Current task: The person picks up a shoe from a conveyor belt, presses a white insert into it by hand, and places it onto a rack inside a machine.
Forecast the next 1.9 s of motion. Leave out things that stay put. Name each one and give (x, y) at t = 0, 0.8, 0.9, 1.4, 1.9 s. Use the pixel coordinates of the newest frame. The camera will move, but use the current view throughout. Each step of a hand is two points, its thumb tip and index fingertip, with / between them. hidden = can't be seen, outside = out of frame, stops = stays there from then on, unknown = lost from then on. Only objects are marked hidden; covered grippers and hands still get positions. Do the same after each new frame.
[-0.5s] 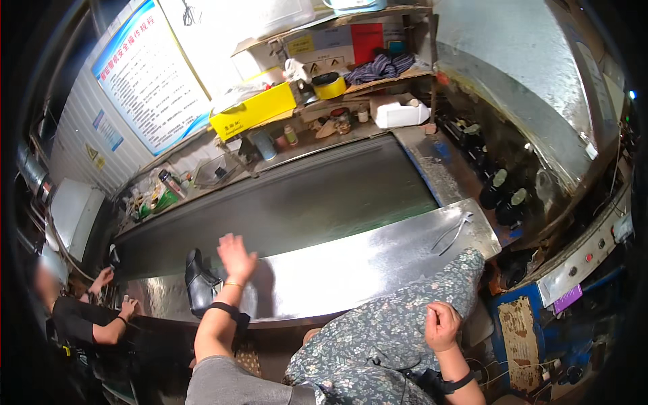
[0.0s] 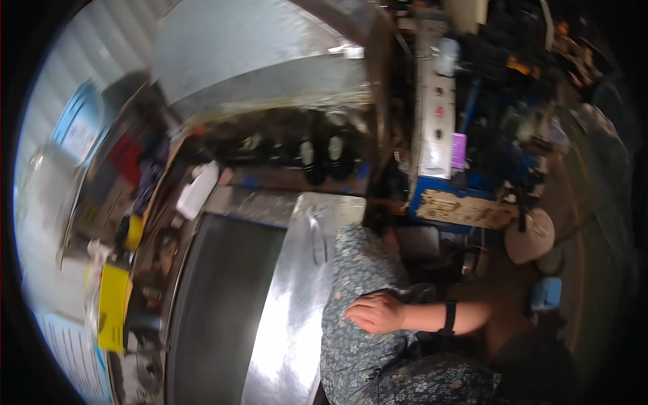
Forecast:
black shoe with white insert: outside (314, 395) (370, 374) (427, 352) (405, 322)
left hand: (211, 394)/(202, 392) (330, 340)/(305, 331) (380, 313)/(337, 293) (345, 291)/(363, 284) (372, 294)/(350, 269)
right hand: (355, 319)/(349, 315) (332, 335)/(314, 298) (338, 328)/(324, 288) (386, 350)/(378, 325) (411, 300)/(407, 306)

